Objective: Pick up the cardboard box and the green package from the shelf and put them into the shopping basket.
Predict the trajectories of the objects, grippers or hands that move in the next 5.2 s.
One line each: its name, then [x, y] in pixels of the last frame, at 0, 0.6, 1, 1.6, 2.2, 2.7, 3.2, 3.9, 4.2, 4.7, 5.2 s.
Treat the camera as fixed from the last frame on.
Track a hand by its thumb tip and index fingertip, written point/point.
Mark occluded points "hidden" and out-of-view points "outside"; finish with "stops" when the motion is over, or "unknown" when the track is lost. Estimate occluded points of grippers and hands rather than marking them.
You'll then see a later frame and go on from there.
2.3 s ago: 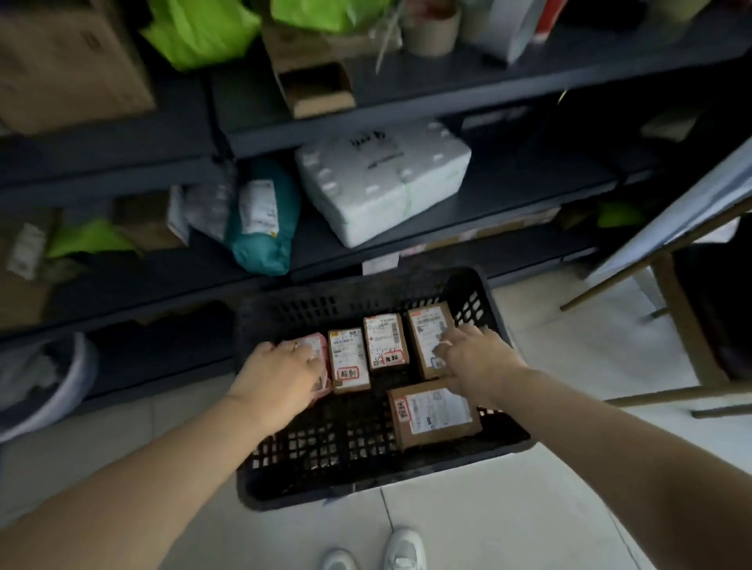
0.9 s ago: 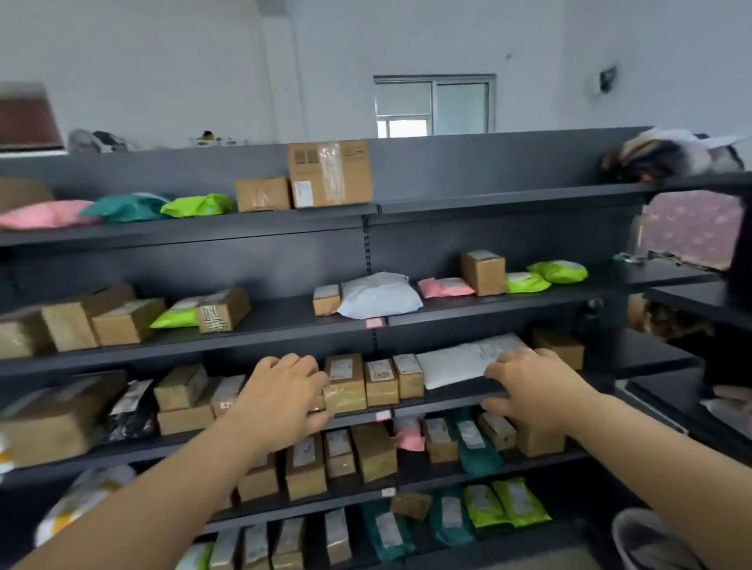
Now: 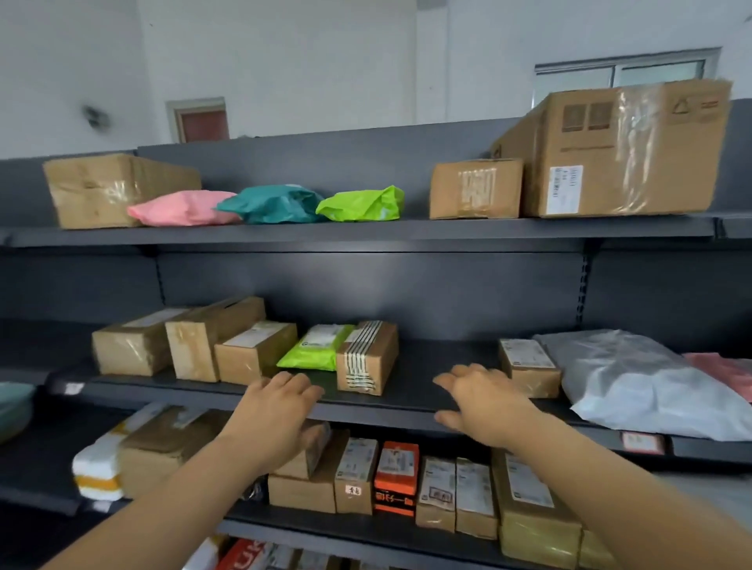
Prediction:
cardboard box with striped tape and blue sticker: [368, 356] [365, 352] [388, 351] [411, 364] [420, 359] [443, 330] [516, 360] hidden hidden hidden hidden
left hand: [330, 422]/[331, 381] [342, 368]/[338, 337] [360, 366]/[378, 343] [371, 354]/[376, 315] [380, 350]/[384, 311] [424, 341]/[414, 321] [498, 418]/[495, 330] unknown
right hand: [431, 407]/[429, 369] [360, 366]/[358, 337] [363, 357]/[395, 335] [426, 357]/[426, 343] [433, 346]/[434, 340] [449, 337]/[458, 330] [501, 397]/[520, 365] unknown

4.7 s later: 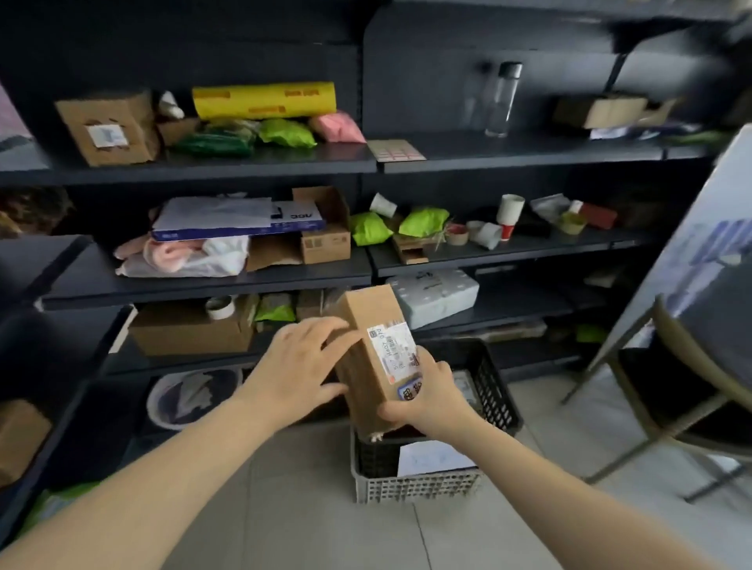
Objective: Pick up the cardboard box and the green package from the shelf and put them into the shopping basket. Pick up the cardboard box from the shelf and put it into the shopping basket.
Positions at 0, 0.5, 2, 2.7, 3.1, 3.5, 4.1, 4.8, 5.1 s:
cardboard box with striped tape and blue sticker: [378, 355] [424, 356] [398, 428] [398, 426] [398, 426] [398, 426] hidden hidden hidden
left hand: [339, 404]/[352, 336] [398, 366]/[411, 310] [370, 420]/[372, 404] [361, 411]/[366, 398] [352, 346]/[348, 328] [304, 365]/[290, 343] unknown
right hand: [374, 408]/[399, 355] [444, 391]/[447, 337] [421, 434]/[409, 409] [423, 414]/[414, 394] [414, 335]/[406, 319] [356, 303]/[338, 285] outside unknown

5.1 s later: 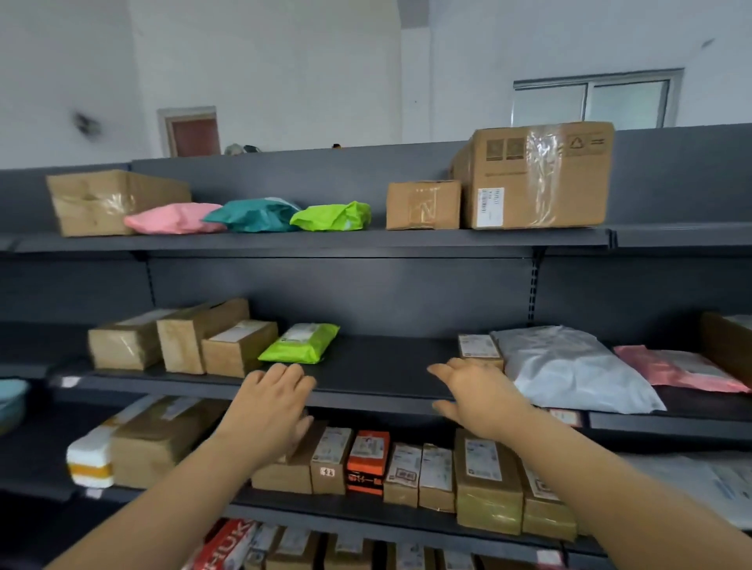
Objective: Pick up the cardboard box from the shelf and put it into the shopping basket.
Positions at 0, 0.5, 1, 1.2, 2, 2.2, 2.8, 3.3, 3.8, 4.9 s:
lime green package with white label: [301, 343] [301, 343] [301, 343] [296, 342] [333, 347] [353, 329] [365, 351] [384, 349] [432, 351] [433, 352]
small cardboard box with white label: [240, 347] [240, 347] [240, 347] [251, 347] [278, 348] [296, 346] [305, 345] [305, 346] [329, 348] [362, 346]
left hand: [302, 441]/[301, 400] [278, 392]/[275, 361] [250, 369]/[247, 343] [255, 347]/[255, 320] [278, 366]/[284, 323] [297, 363]/[302, 321] [307, 357]/[313, 322] [294, 357]/[302, 323] [318, 356]/[318, 318] [339, 344]/[349, 326]
right hand: [430, 395]/[423, 355] [368, 346]/[363, 323] [320, 340]/[320, 321] [297, 347]/[301, 322] [350, 374]/[336, 358] [370, 363]/[354, 340] [370, 356]/[364, 335] [345, 363]/[359, 351] [367, 336]/[385, 335] [370, 334]/[375, 333]

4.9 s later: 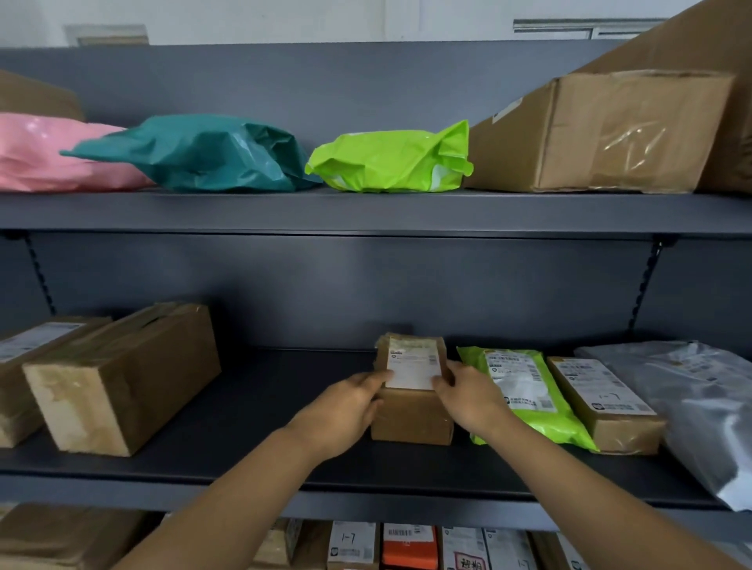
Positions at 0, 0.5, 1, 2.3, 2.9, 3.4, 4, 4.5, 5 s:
long cardboard box with red sticker: [122, 375] [122, 375] [122, 375] [213, 385] [235, 345] [269, 356] [472, 512] outside hidden
left hand: [385, 396]/[396, 360] [287, 420]/[292, 392] [49, 384]/[33, 336] [159, 414]/[177, 356] [180, 411]/[178, 332] [204, 437]/[207, 352] outside/[408, 492] outside unknown
right hand: [433, 373]/[433, 366] [400, 359]/[394, 331] [165, 372]/[177, 334] [208, 376]/[236, 374] [233, 396]/[249, 356] [265, 429]/[298, 372] outside unknown

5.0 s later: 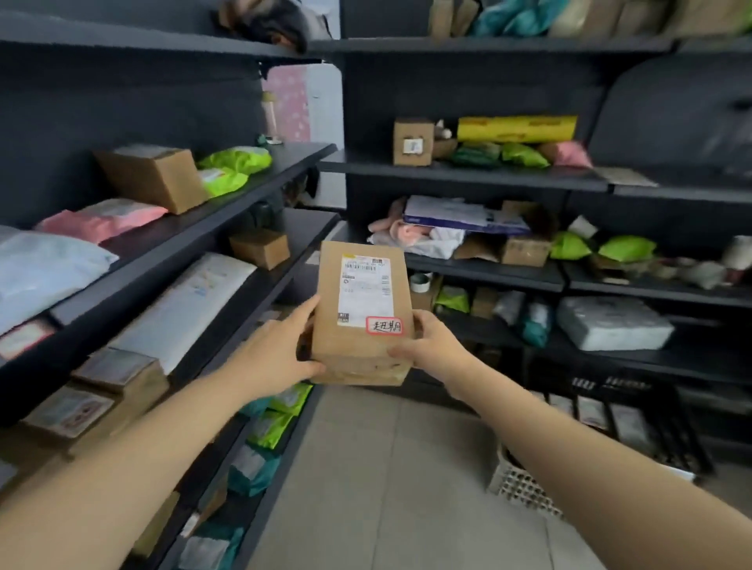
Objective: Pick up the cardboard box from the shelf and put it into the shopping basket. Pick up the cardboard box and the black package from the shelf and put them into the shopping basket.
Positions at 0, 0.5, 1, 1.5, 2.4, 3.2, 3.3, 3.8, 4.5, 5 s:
long cardboard box with red sticker: [363, 311] [523, 313] [650, 310] [655, 348] [579, 392] [558, 390] [556, 393] [553, 392] [560, 385] [560, 385]
left hand: [327, 369]/[318, 286] [488, 331]/[488, 302] [609, 314]/[613, 289] [619, 336]/[628, 323] [566, 402]/[575, 372] [541, 399]/[557, 370] [539, 402]/[554, 375] [533, 399]/[548, 382] [536, 307]/[538, 303] [517, 263]/[509, 253]
right hand: [385, 346]/[396, 314] [530, 353]/[556, 330] [655, 342]/[676, 331] [655, 367]/[669, 371] [562, 400]/[567, 411] [584, 408]/[585, 412] [580, 410]/[582, 415] [580, 410]/[579, 412] [610, 316]/[607, 312] [577, 250]/[564, 238]

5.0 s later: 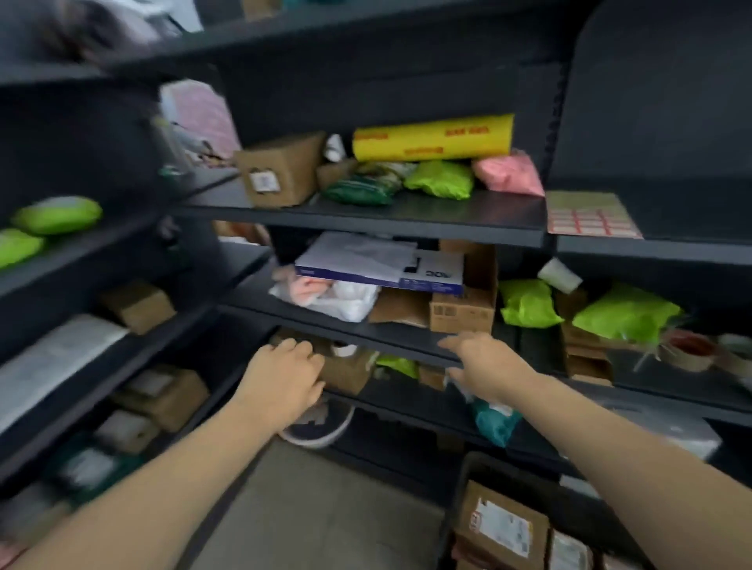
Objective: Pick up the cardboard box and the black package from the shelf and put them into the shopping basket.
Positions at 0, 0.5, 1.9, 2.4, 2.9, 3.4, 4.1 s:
left hand: [318, 399]/[309, 380] outside unknown
right hand: [447, 367]/[438, 337] [25, 463]/[5, 420] unknown

